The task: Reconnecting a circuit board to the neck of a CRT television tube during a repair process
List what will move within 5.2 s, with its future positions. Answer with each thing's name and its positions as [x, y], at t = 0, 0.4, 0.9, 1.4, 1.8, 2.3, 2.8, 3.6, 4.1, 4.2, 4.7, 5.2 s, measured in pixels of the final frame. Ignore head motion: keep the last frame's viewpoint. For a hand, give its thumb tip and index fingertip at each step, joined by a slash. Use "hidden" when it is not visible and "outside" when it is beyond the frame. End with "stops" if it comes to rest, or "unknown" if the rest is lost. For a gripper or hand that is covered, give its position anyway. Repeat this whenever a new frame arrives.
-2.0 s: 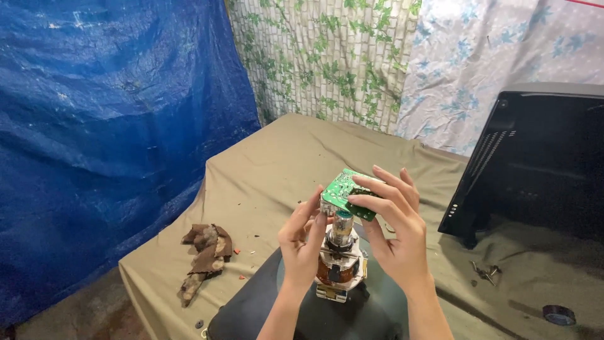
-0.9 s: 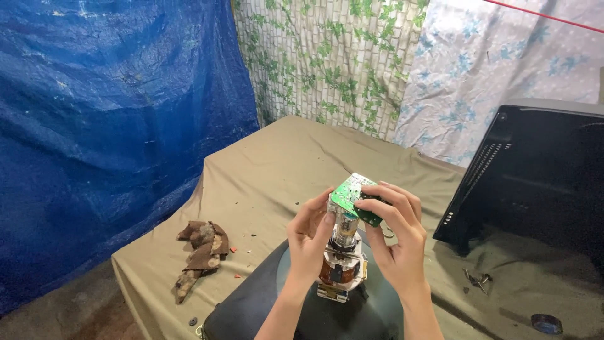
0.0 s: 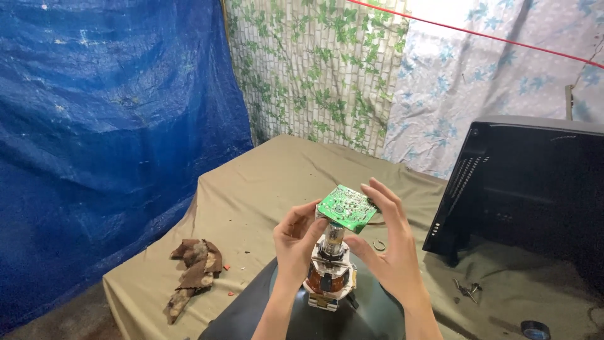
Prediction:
left hand: [325, 224]/[320, 204] [327, 223]/[322, 203] [326, 225]/[322, 206] [326, 225]/[319, 204] [324, 227]/[322, 213] [325, 229]/[321, 217] [323, 225]/[322, 208] [321, 228]/[322, 214] [307, 227]/[313, 210] [306, 229]/[312, 214] [322, 233]/[315, 215] [323, 233]/[318, 212]
right hand: [338, 238]/[365, 186] [345, 227]/[362, 187] [342, 226]/[358, 189] [375, 255]/[386, 236] [346, 237]/[345, 224] [339, 230]/[344, 220] [338, 230]/[342, 221] [337, 234]/[340, 225] [349, 238]/[340, 224] [348, 240]/[340, 223] [345, 237]/[345, 224] [340, 234]/[346, 221]

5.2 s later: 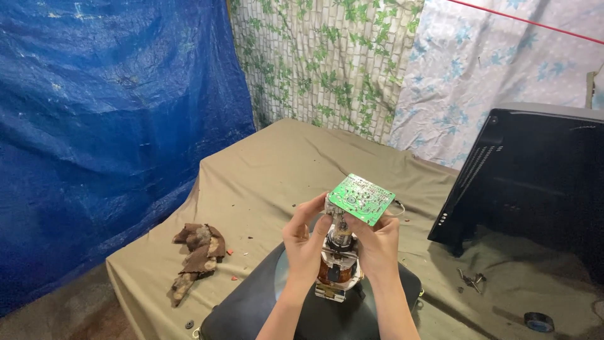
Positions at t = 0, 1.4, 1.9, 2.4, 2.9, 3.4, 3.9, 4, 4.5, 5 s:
right hand: [349, 220]/[355, 207] [392, 223]/[426, 216] [374, 223]/[383, 203] [376, 221]/[384, 205] [376, 220]/[384, 201] [376, 223]/[384, 201] [356, 230]/[382, 171] [351, 230]/[380, 171] [351, 216]/[372, 183] [351, 218]/[374, 187]

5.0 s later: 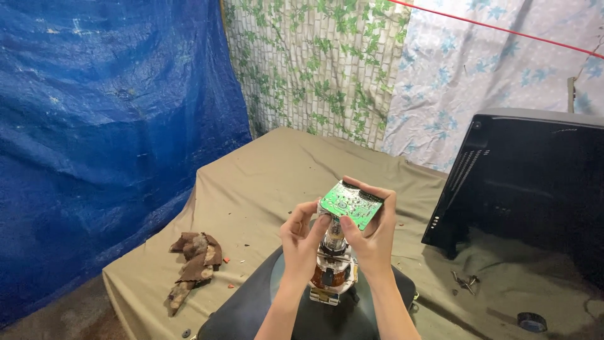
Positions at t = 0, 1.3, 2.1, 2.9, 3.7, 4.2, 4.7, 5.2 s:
left hand: [329, 221]/[326, 205] [328, 223]/[324, 207] [318, 226]/[322, 209] [326, 274]/[331, 228] [325, 252]/[330, 234] [329, 260]/[330, 231] [323, 288]/[310, 247] [315, 281]/[307, 250]
right hand: [341, 221]/[362, 191] [341, 225]/[359, 189] [346, 260]/[349, 235] [323, 273]/[339, 231] [340, 276]/[357, 243] [353, 256]/[349, 229] [367, 252]/[353, 239] [360, 264]/[351, 250]

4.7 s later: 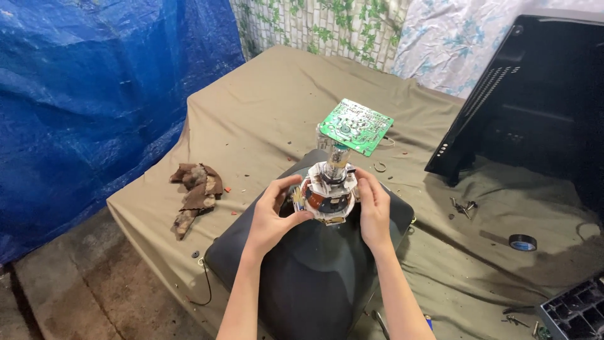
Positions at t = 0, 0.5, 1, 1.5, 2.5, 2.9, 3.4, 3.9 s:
left hand: [318, 218]/[303, 179] [309, 211]/[300, 181] [305, 208]/[297, 178] [301, 195]/[299, 173] [305, 208]/[295, 180] [335, 221]/[304, 187] [329, 219]/[305, 183] [317, 216]/[309, 179]
right hand: [364, 181]/[350, 169] [357, 193]/[347, 180] [358, 195]/[347, 177] [357, 198]/[348, 184] [359, 193]/[356, 179] [348, 185]/[332, 175] [349, 191]/[336, 177] [349, 203]/[342, 180]

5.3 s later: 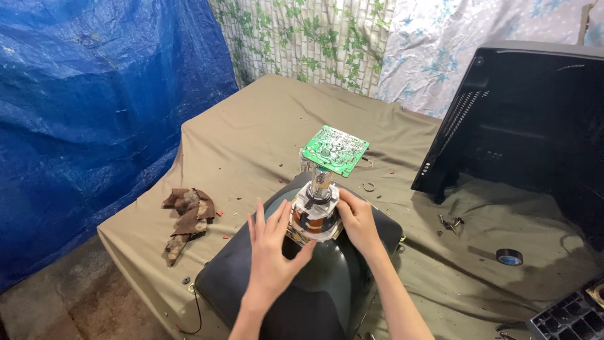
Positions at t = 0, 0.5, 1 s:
left hand: [314, 244]/[289, 205] [281, 213]/[278, 185] [303, 201]/[308, 191]
right hand: [338, 203]/[329, 191] [347, 222]/[351, 200] [325, 212]/[326, 190]

